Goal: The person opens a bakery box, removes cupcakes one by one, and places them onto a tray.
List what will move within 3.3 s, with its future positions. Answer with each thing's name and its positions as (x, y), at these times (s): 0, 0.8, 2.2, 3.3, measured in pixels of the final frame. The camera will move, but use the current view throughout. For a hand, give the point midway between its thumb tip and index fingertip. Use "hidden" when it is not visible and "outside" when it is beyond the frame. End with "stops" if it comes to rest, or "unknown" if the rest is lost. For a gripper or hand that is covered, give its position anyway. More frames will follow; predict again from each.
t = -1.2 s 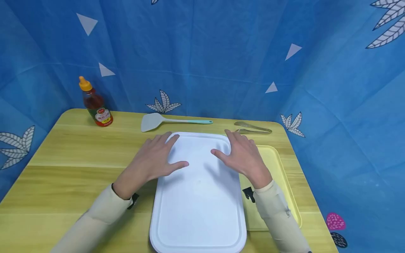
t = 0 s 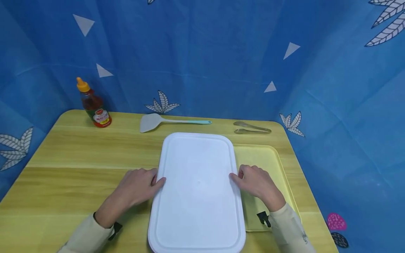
white rectangular box lid: (197, 188) (198, 188) (174, 183) (128, 183)
left hand: (161, 181) (160, 180) (134, 175) (90, 177)
right hand: (237, 177) (239, 176) (221, 167) (179, 157)

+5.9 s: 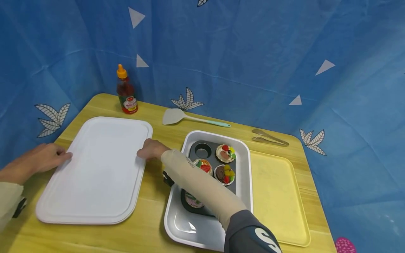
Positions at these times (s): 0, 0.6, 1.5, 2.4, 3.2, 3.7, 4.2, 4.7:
left hand: (71, 157) (76, 154) (78, 155) (100, 144) (166, 161) (182, 170) stops
right hand: (146, 154) (149, 155) (150, 156) (148, 145) (216, 158) (223, 177) (221, 193) (219, 199)

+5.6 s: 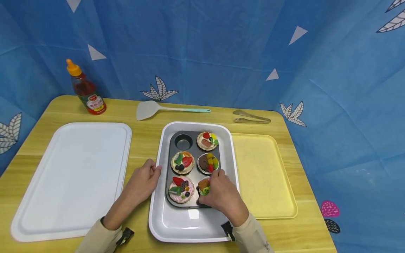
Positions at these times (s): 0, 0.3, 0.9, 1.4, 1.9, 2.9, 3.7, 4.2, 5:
cupcake with green and yellow fruit and a biscuit: (208, 188) (208, 187) (218, 166) (236, 132) (241, 127) (241, 134) (241, 135) stops
right hand: (208, 187) (210, 187) (218, 167) (235, 134) (238, 132) (237, 138) (243, 134) (234, 128) (186, 183)

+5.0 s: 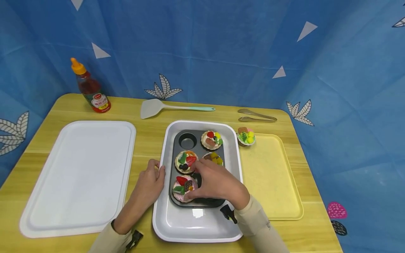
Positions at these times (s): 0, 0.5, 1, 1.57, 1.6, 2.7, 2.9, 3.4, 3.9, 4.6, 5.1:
pink frosted cupcake with strawberry: (185, 188) (185, 189) (184, 190) (184, 191) (184, 191) (185, 190) (184, 189) (185, 186) (202, 168) (249, 138) (272, 131)
right hand: (189, 183) (188, 189) (187, 192) (187, 191) (187, 190) (189, 190) (189, 189) (188, 186) (204, 170) (249, 140) (269, 136)

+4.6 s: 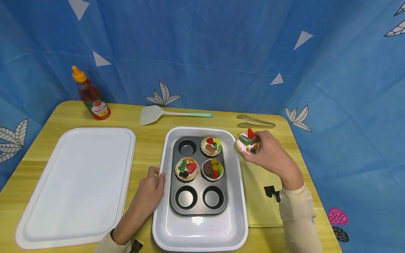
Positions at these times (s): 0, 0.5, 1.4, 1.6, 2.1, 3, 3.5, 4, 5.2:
pink frosted cupcake with strawberry: (248, 143) (270, 137) (272, 142) stops
right hand: (249, 145) (267, 141) (270, 148) (270, 148) (270, 147) (273, 144) (255, 141) (229, 147) (211, 166)

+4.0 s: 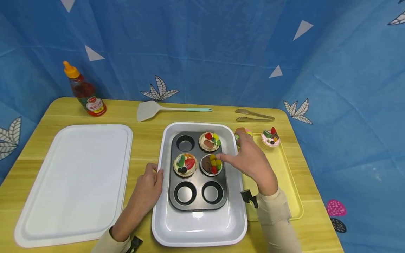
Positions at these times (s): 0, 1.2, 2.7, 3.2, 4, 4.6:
chocolate cupcake with yellow and red fruit: (211, 164) (210, 163) (211, 160) (212, 158) (247, 140) (251, 150)
right hand: (227, 143) (210, 162) (212, 164) (214, 160) (247, 145) (251, 153)

